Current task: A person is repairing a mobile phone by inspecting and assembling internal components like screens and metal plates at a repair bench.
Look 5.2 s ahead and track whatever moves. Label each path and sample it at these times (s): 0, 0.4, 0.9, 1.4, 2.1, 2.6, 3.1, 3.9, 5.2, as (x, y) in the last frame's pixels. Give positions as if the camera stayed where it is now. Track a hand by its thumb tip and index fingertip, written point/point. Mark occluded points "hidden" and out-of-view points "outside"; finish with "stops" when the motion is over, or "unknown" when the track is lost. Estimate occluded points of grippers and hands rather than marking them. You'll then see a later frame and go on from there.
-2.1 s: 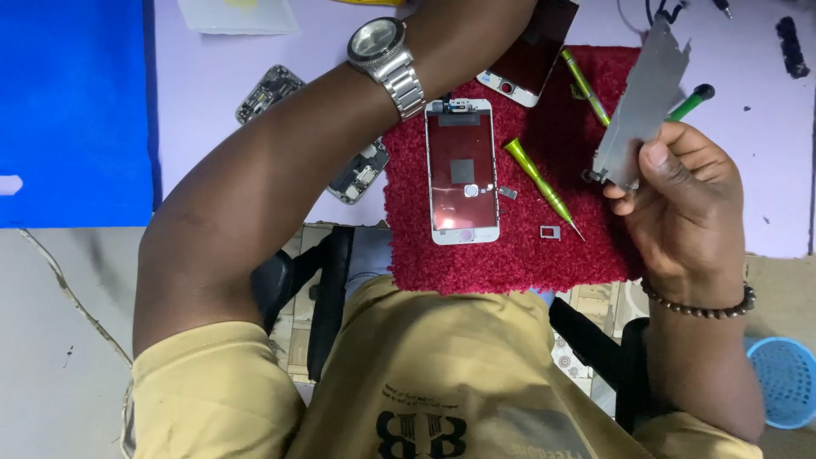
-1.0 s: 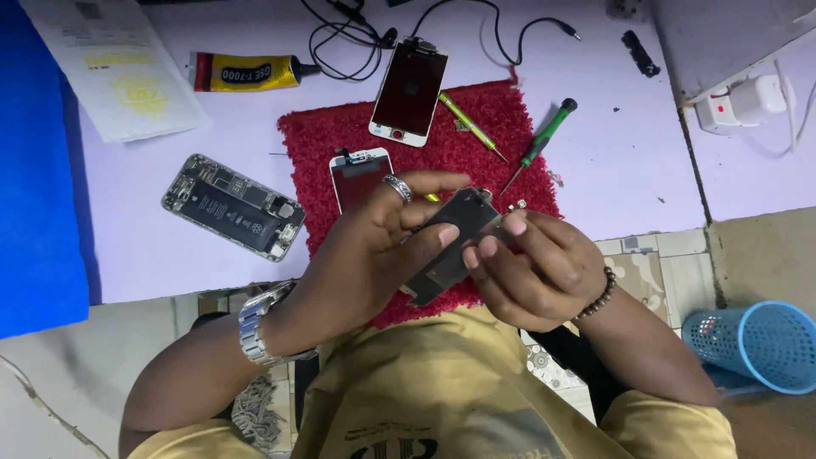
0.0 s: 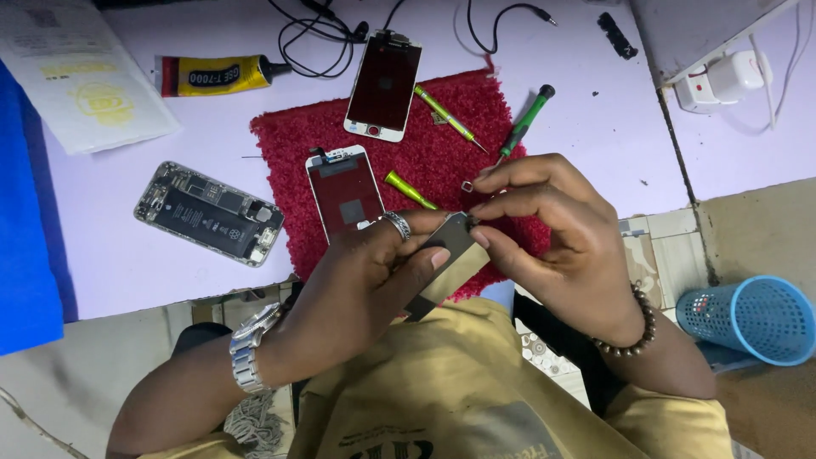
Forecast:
silver metal shield plate: (445, 264) (447, 254) (483, 260) (488, 266) (493, 266) (493, 272) (487, 271) (446, 257) (489, 193)
left hand: (441, 255)/(457, 226) (437, 253)/(458, 220) (441, 286)/(467, 254) (456, 302)/(471, 281) (454, 309)/(473, 287) (450, 315)/(477, 282) (446, 294)/(483, 268) (423, 233)/(451, 207) (397, 207)/(406, 220)
right hand: (474, 229)/(477, 212) (471, 230)/(478, 221) (488, 276)/(493, 282) (489, 306)/(503, 295) (492, 307)/(504, 306) (491, 305)/(503, 301) (494, 290)/(503, 284) (483, 201)/(486, 185) (509, 191)/(509, 197)

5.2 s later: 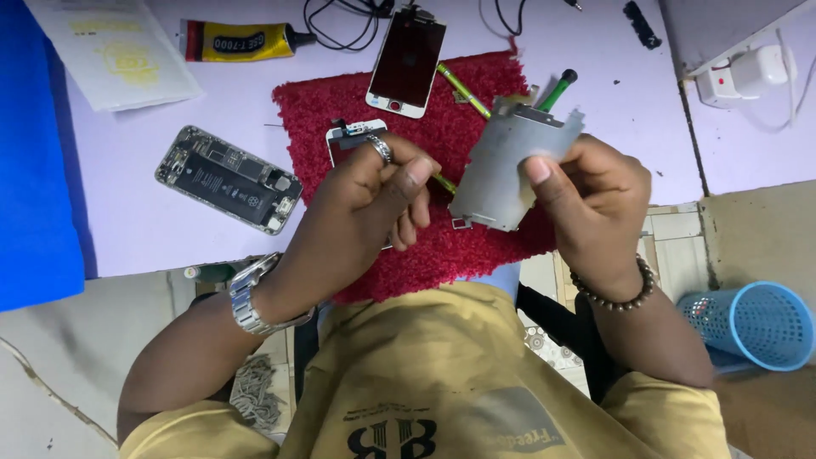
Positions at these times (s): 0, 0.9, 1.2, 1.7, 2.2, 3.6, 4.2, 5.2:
silver metal shield plate: (513, 166) (458, 227) (461, 226) (549, 159) (520, 131) (510, 138) stops
white phone screen with camera bracket: (407, 64) (407, 64) (407, 64) (407, 64) (407, 64) (416, 50) (366, 51) (352, 76)
left hand: (425, 170)/(430, 186) (415, 162)/(428, 179) (421, 167)/(429, 176) (302, 121)/(279, 60) (280, 92)/(229, 15) (428, 55)/(398, 44) (356, 77)/(348, 37) (274, 84)/(437, 73)
right hand: (533, 163)/(532, 171) (471, 214)/(478, 234) (475, 212)/(488, 235) (568, 144)/(565, 156) (536, 115)/(531, 122) (524, 116)/(518, 129) (524, 114)/(517, 120) (523, 114)/(515, 123)

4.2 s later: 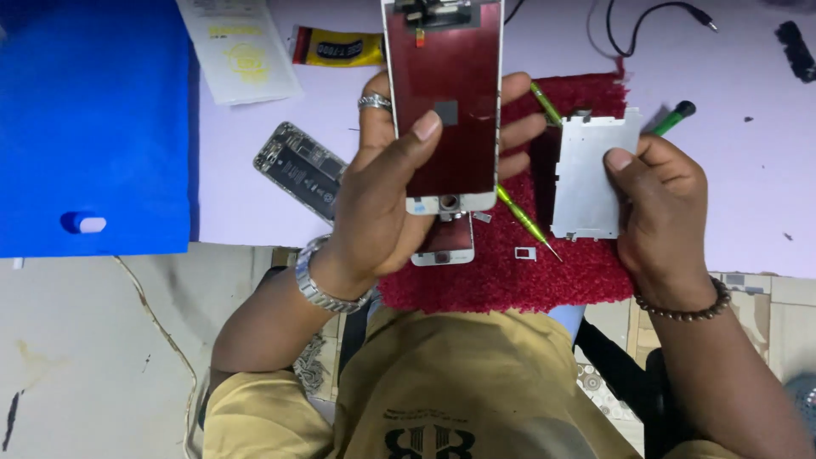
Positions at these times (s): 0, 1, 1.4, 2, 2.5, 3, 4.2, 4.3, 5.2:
white phone screen with camera bracket: (445, 96) (424, 125) (461, 144) (539, 207) (487, 137) (478, 128) (258, 59) (258, 59) (439, 125)
left hand: (430, 121)/(430, 78) (350, 130)/(516, 119) (395, 135)/(524, 118) (552, 286)/(532, 135) (509, 165)/(454, 102) (507, 166)/(449, 78) (140, 56)/outside (144, 55)/outside (369, 92)/(495, 98)

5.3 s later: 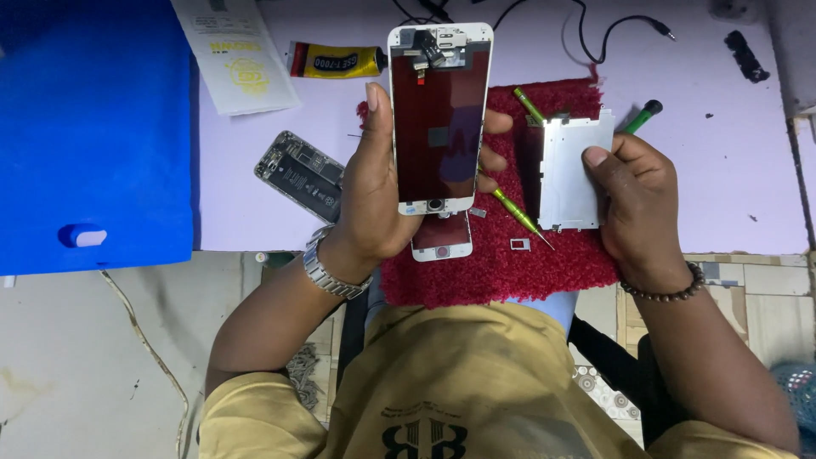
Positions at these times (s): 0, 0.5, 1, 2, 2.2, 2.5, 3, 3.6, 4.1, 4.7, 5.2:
white phone screen with camera bracket: (439, 120) (417, 121) (411, 111) (416, 111) (416, 112) (427, 101) (588, 88) (558, 102) (491, 126) hidden (462, 76)
left hand: (375, 94)/(486, 96) (376, 98)/(499, 115) (375, 102)/(496, 121) (375, 104)/(503, 124) (376, 106)/(502, 121) (377, 105)/(499, 113) (385, 107)/(490, 103) (394, 106)/(514, 130) (387, 110)/(508, 124) (401, 106)/(457, 91) (474, 98)/(453, 51)
right hand: (592, 152)/(580, 154) (592, 153)/(583, 158) (591, 154)/(585, 157) (592, 153)/(584, 156) (591, 153)/(581, 154) (593, 153)/(582, 154) (587, 152)/(589, 172) (592, 153)/(581, 162) stops

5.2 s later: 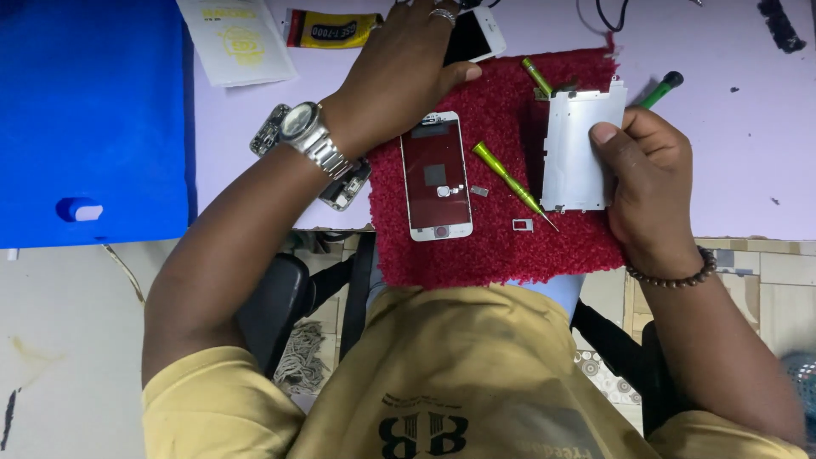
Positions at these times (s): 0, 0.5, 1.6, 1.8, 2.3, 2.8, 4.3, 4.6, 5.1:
silver metal shield plate: (581, 148) (583, 148) (556, 82) stops
white phone screen with camera bracket: (459, 38) (459, 51) (439, 34) (439, 34) (439, 34) (439, 34) (439, 34) hidden hidden
white phone screen with red backing: (435, 176) (435, 176) (432, 176) (434, 164) (442, 119) (461, 102) (505, 119) (499, 114) (496, 108)
left hand: (478, 70)/(456, 17) (449, 66)/(449, 41) (410, 106)/(407, 123) (413, 90)/(410, 108) (418, 47)/(420, 60) (441, 44)/(411, 9) (454, 81)/(459, 14) (453, 81)/(454, 4) (446, 89)/outside
right hand: (601, 128)/(594, 139) (600, 127)/(592, 136) (510, 199)/(518, 169) (487, 227)/(485, 194) (472, 173)/(504, 98) (482, 173)/(488, 126) (550, 177)/(570, 68) (527, 185)/(565, 63) (515, 191)/(568, 60)

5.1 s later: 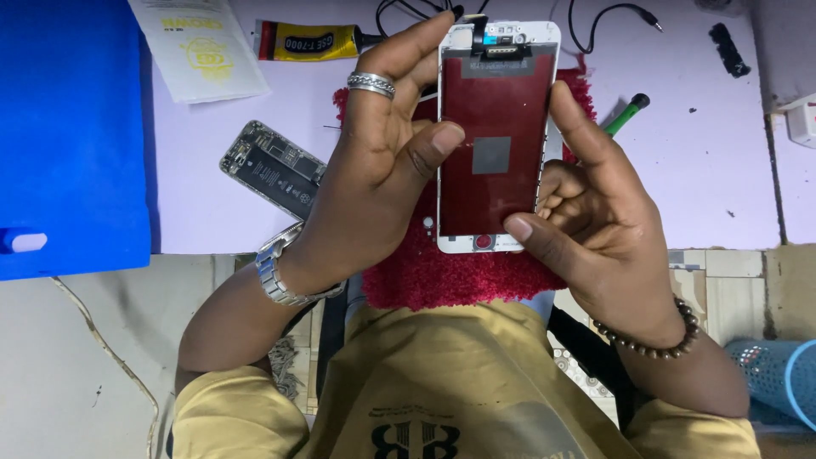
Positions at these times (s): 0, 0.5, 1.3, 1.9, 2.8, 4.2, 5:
white phone screen with red backing: (493, 140) (498, 138) (481, 147) (475, 140) (477, 140) (438, 167) (422, 190)
left hand: (451, 127)/(443, 24) (452, 138)/(434, 32) (441, 126)/(441, 37) (426, 101)/(432, 30) (424, 103)/(433, 31) (433, 110)/(428, 69) (410, 94)/(404, 100)
right hand: (510, 220)/(561, 92) (507, 224)/(570, 103) (487, 211)/(533, 94) (504, 199)/(534, 99) (509, 200)/(536, 100) (475, 230)/(496, 137) (468, 243)/(474, 143)

